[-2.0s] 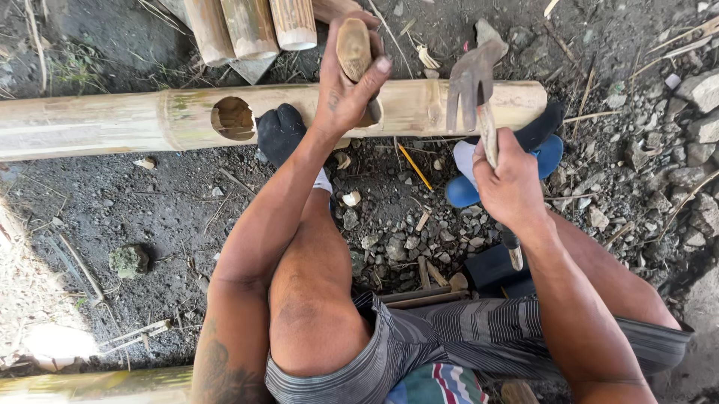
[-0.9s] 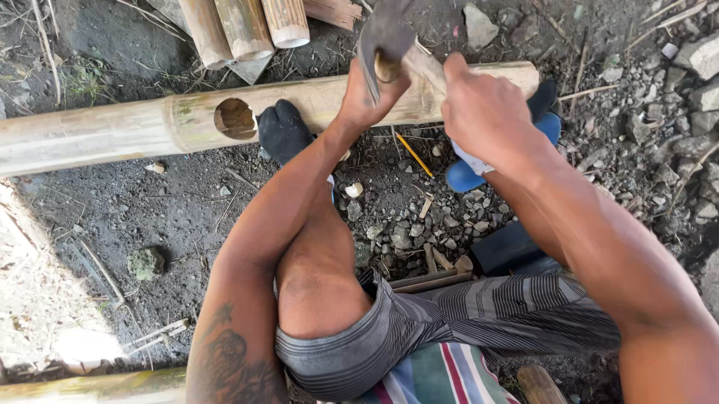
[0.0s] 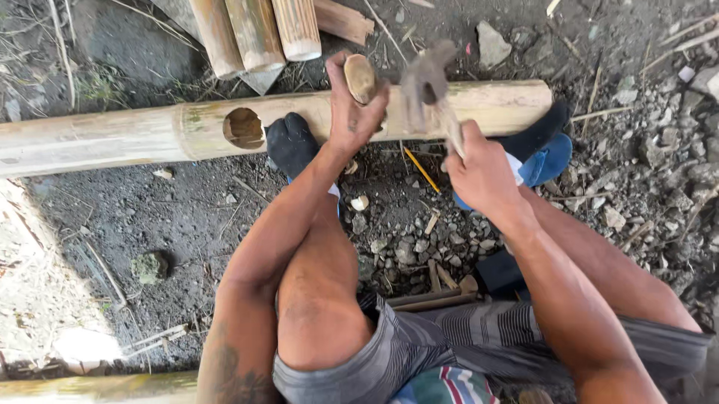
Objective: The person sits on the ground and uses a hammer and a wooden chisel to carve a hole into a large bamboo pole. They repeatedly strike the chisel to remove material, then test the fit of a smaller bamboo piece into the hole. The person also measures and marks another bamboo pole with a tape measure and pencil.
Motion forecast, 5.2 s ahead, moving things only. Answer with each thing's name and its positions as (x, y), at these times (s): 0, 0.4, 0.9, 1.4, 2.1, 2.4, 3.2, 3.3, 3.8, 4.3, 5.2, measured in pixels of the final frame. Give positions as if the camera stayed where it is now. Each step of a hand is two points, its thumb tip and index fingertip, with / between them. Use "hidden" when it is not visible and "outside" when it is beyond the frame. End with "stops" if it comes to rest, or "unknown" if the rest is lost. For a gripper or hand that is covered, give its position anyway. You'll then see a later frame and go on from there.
claw hammer with wooden handle: (438, 101) (480, 95) (429, 101) (428, 101) (544, 99) (401, 108) (451, 108) (450, 98) (329, 82) (334, 76) (439, 95)
wooden-handled chisel: (361, 85) (383, 88) (391, 97) (399, 105) (386, 107) (353, 89) (335, 89) (334, 91) (334, 107) (342, 106) (322, 98)
left hand: (385, 87)/(356, 59) (410, 92)/(397, 61) (414, 105)/(410, 74) (414, 114)/(415, 79) (405, 110)/(398, 91) (365, 93)/(365, 85) (355, 79)/(342, 70) (354, 81)/(347, 79) (357, 106)/(345, 87) (367, 108)/(362, 97) (339, 84)/(329, 77)
right hand: (452, 151)/(460, 138) (483, 149)/(481, 143) (458, 141)/(471, 126) (459, 140)/(473, 124) (510, 117)/(523, 95) (430, 157)/(439, 135) (458, 157)/(458, 148) (455, 146)/(458, 138) (393, 101)/(393, 84) (397, 115)/(394, 93) (450, 140)/(454, 131)

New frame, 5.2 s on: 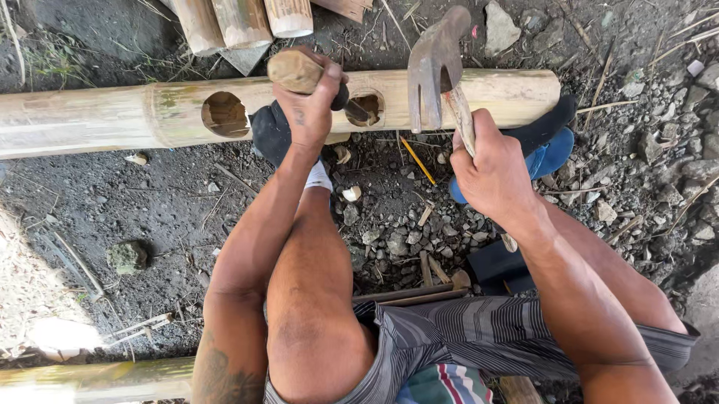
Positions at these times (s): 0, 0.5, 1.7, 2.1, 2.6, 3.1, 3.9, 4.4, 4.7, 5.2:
claw hammer with wooden handle: (452, 90) (441, 76) (388, 113) (471, 118) (496, 40) (457, 25) (401, 87) (506, 66) (404, 135) (437, 202)
wooden-handled chisel: (315, 83) (312, 90) hidden (338, 65) (358, 63) (342, 84) (353, 82) (370, 81) (366, 136) (358, 117)
left hand: (334, 67)/(323, 58) (321, 72)/(305, 63) (392, 122)/(377, 96) (360, 56)/(342, 45) (392, 67)/(369, 41) (379, 99)/(368, 61) (387, 94)/(378, 60) (403, 88)/(393, 71) (394, 152)/(392, 126) (361, 146)/(365, 100)
right hand: (461, 143)/(467, 133) (448, 127)/(460, 118) (443, 137)/(442, 121) (461, 152)/(474, 129) (491, 92)/(501, 63) (477, 92)/(490, 67) (422, 135)/(431, 114) (488, 106)/(495, 97) (431, 172)/(441, 155) (440, 224)/(449, 209)

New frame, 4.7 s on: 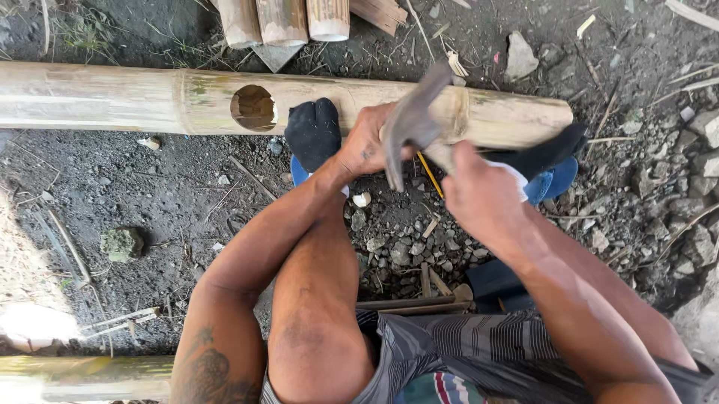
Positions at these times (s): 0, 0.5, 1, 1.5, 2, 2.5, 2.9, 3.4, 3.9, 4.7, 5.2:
claw hammer with wooden handle: (427, 137) (447, 207) (429, 231) (416, 279) (412, 219) (413, 317) (426, 217) (429, 243) (443, 294) (443, 157) (431, 167)
wooden-handled chisel: (388, 135) (388, 114) (395, 166) (411, 169) (415, 165) (412, 160) (394, 164) (413, 158) (425, 138) (418, 130) (424, 121)
left hand: (414, 153)/(415, 127) (386, 143)/(399, 98) (387, 178)/(404, 169) (392, 180)/(421, 166) (402, 172)/(422, 158) (394, 178)/(420, 159) (378, 165)/(405, 162) (398, 175)/(424, 167) (410, 160)/(440, 136) (427, 150)/(444, 118) (419, 139)/(441, 112)
right hand: (450, 176)/(463, 160) (448, 229)/(459, 215) (433, 251)/(447, 230) (415, 271)/(440, 249) (421, 242)/(443, 232) (419, 293)/(435, 276) (432, 234)/(449, 227) (437, 264)/(458, 250) (441, 275)/(454, 256) (452, 191)/(464, 184) (439, 185)/(450, 185)

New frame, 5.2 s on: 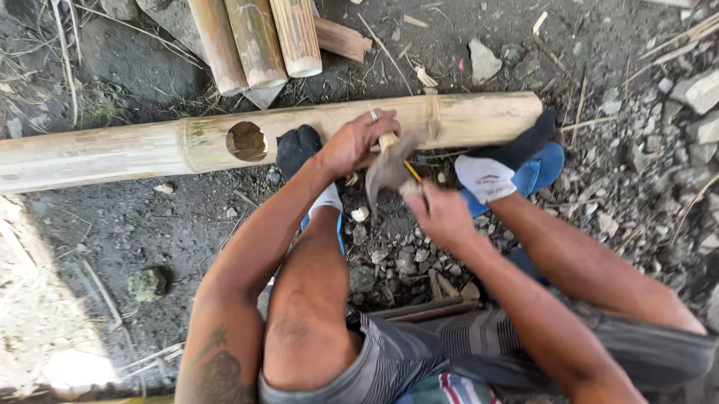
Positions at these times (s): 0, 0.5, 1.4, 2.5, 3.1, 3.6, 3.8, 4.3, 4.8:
claw hammer with wooden handle: (401, 180) (437, 236) (427, 256) (407, 253) (386, 219) (399, 232) (403, 249) (398, 247) (370, 234)
wooden-handled chisel: (386, 139) (310, 85) (377, 190) (367, 183) (359, 181) (370, 181) (360, 197) (353, 184) (350, 172)
left hand: (386, 156)/(398, 129) (326, 84)/(328, 70) (384, 204)/(407, 201) (378, 211)/(383, 186) (375, 204)/(376, 177) (373, 211)/(389, 201) (358, 216)/(380, 206) (351, 211)/(371, 189) (353, 204)/(366, 173)
right hand: (410, 195)/(422, 194) (435, 248)/(436, 243) (423, 270)/(433, 258) (412, 274)/(421, 264) (398, 239)/(411, 230) (404, 245)/(419, 237) (405, 262)/(419, 251) (397, 252)/(421, 237) (382, 263)/(404, 241)

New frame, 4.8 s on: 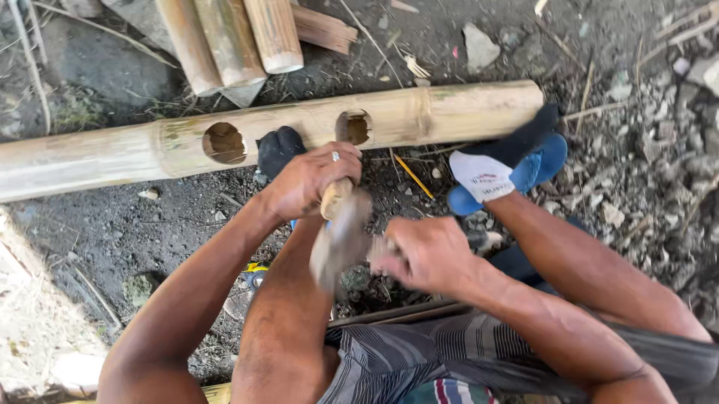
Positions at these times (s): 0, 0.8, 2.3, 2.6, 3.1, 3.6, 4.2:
claw hammer with wooden handle: (362, 245) (361, 308) (381, 269) (355, 233) (335, 281) (337, 279) (345, 226)
wooden-handled chisel: (338, 177) (335, 165) (326, 182) (323, 177) (326, 164) (328, 162) (330, 159)
left hand: (343, 210)/(355, 178) (343, 187)/(348, 158) (325, 200)/(342, 187) (332, 196)/(342, 178) (331, 181)/(344, 161) (332, 188)/(345, 158) (351, 173)/(348, 152)
right hand: (374, 276)/(399, 250) (379, 278)/(394, 260) (384, 288)/(403, 268) (364, 256)/(385, 239) (355, 289)/(383, 261) (348, 256)/(378, 234) (361, 245)/(385, 231)

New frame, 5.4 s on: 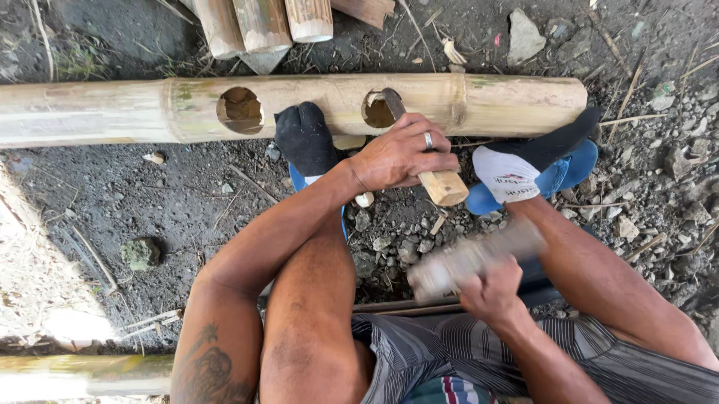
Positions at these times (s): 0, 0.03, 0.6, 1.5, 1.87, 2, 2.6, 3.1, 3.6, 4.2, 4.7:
claw hammer with wooden handle: (477, 264) (490, 286) (464, 184) (428, 254) (417, 263) (413, 224) (402, 184) (408, 194) (422, 227) (407, 256) (401, 242)
wooden-handled chisel: (427, 159) (427, 157) (421, 146) (379, 174) (374, 164) (376, 163) (381, 145) (378, 141) (377, 138) (377, 166) (375, 164)
left hand: (422, 179)/(455, 165) (422, 178)/(456, 163) (437, 172)/(453, 142) (382, 189)/(396, 182) (376, 178)/(390, 171) (369, 171)/(393, 162) (385, 158)/(401, 130) (380, 167)/(399, 160) (377, 157)/(397, 131) (363, 175)/(395, 172) (351, 171)/(396, 167)
right hand: (455, 270)/(462, 265) (456, 267)/(462, 262) (465, 221)/(470, 222) (424, 270)/(437, 255) (415, 270)/(430, 253) (415, 248)/(429, 241) (407, 239)/(432, 234) (417, 216)/(434, 210) (412, 229)/(426, 216) (409, 275)/(425, 263) (402, 268)/(426, 254)

